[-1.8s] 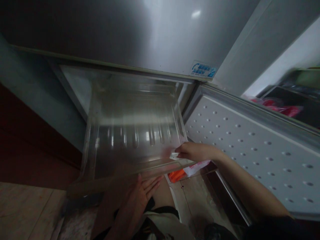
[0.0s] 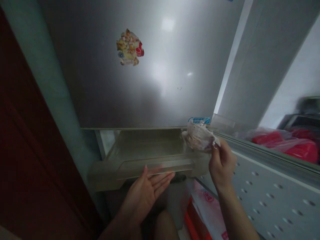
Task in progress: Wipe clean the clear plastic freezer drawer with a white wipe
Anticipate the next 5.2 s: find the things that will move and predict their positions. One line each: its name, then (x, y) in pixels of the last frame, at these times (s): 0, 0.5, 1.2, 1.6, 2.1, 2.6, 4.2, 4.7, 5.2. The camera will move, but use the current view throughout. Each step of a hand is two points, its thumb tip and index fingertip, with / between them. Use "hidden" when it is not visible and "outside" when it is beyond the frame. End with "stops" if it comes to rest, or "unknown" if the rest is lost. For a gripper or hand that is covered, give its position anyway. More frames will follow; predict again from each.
clear plastic freezer drawer: (149, 159) (147, 153) (148, 152) (142, 152) (145, 150) stops
white wipe: (199, 137) (191, 139) (199, 137) (174, 142) (105, 148) (166, 145) (154, 147) (198, 143) (129, 148)
left hand: (149, 166)/(164, 166) (146, 154)/(158, 155) (144, 154)/(158, 154) (152, 162)/(158, 152) (158, 174)/(162, 160) (158, 175)/(160, 162) (124, 187)/(129, 184) (107, 180)/(97, 170) (106, 182)/(100, 171)
right hand: (213, 145)/(206, 140) (196, 154)/(189, 146) (202, 153)/(194, 143) (175, 158)/(166, 147) (92, 167)/(92, 153) (166, 163)/(157, 150) (155, 164)/(145, 152) (196, 159)/(187, 146) (119, 167)/(114, 153)

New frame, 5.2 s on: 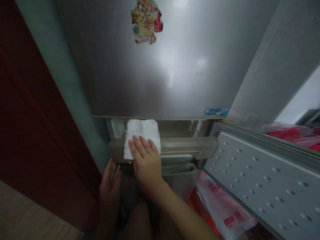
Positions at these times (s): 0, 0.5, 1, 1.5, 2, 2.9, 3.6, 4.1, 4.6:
white wipe: (142, 137) (130, 141) (214, 138) (178, 140) (114, 139) (215, 135) (134, 152) (122, 139) (118, 137)
left hand: (121, 169)/(113, 158) (121, 169)/(115, 159) (119, 167)/(112, 157) (117, 167)/(112, 158) (117, 172)/(117, 169) (117, 167)/(112, 158) (118, 169)/(113, 159) (126, 166)/(122, 144) (118, 154)/(125, 135)
right hand: (134, 155)/(128, 141) (124, 162)/(117, 150) (210, 155)/(203, 140) (174, 157)/(166, 142) (105, 160)/(103, 146) (212, 151)/(206, 136) (129, 164)/(121, 151) (118, 165)/(113, 153) (183, 170)/(179, 163)

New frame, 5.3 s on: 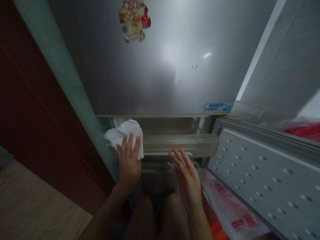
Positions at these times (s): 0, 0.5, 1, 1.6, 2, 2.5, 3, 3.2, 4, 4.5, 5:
white wipe: (126, 137) (199, 141) (202, 149) (115, 142) (139, 143) (203, 142) (190, 147) (156, 145) (125, 160) (122, 159) (131, 155)
left hand: (138, 152)/(138, 136) (195, 154)/(210, 143) (201, 162)/(209, 153) (120, 156)/(127, 144) (147, 155)/(153, 141) (206, 156)/(216, 143) (194, 161)/(203, 150) (156, 157)/(169, 144) (135, 166)/(131, 156) (132, 165)/(127, 154) (139, 161)/(137, 150)
right hand: (181, 161)/(181, 150) (180, 162)/(179, 156) unknown

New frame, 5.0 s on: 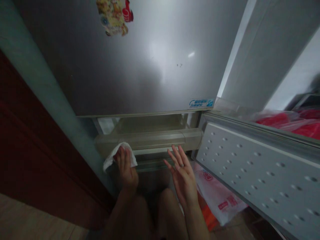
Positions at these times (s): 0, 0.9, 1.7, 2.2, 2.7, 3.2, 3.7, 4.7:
white wipe: (121, 155) (194, 138) (195, 147) (196, 151) (195, 146) (194, 152) (194, 149) (193, 149)
left hand: (130, 161)/(127, 150) (200, 152)/(206, 143) unknown
right hand: (178, 163)/(180, 147) (201, 163)/(199, 155) (204, 168)/(200, 161) (205, 169)/(200, 162) (204, 170)/(199, 163) (204, 171)/(199, 164) (206, 170)/(201, 163) (214, 171)/(204, 163)

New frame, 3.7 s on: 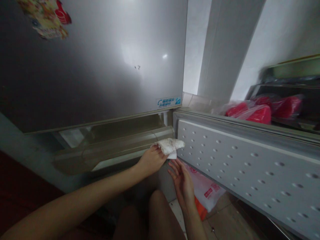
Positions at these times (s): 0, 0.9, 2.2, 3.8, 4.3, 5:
white wipe: (170, 147) (169, 147) (144, 160) (105, 158) (124, 152) (147, 148)
left hand: (165, 156)/(171, 149) (164, 158)/(171, 152) (140, 163)/(149, 153) (98, 161)/(96, 152) (122, 153)/(118, 143) (146, 148)/(146, 145)
right hand: (182, 165)/(177, 159) (189, 165)/(181, 158) (162, 141)/(156, 132) stops

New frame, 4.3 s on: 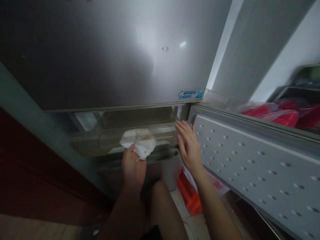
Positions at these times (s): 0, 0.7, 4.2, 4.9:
white wipe: (138, 142) (163, 140) (158, 142) (152, 159)
left hand: (136, 143)/(133, 132) (162, 141)/(162, 137) (156, 141)/(157, 139) (146, 160)/(147, 158)

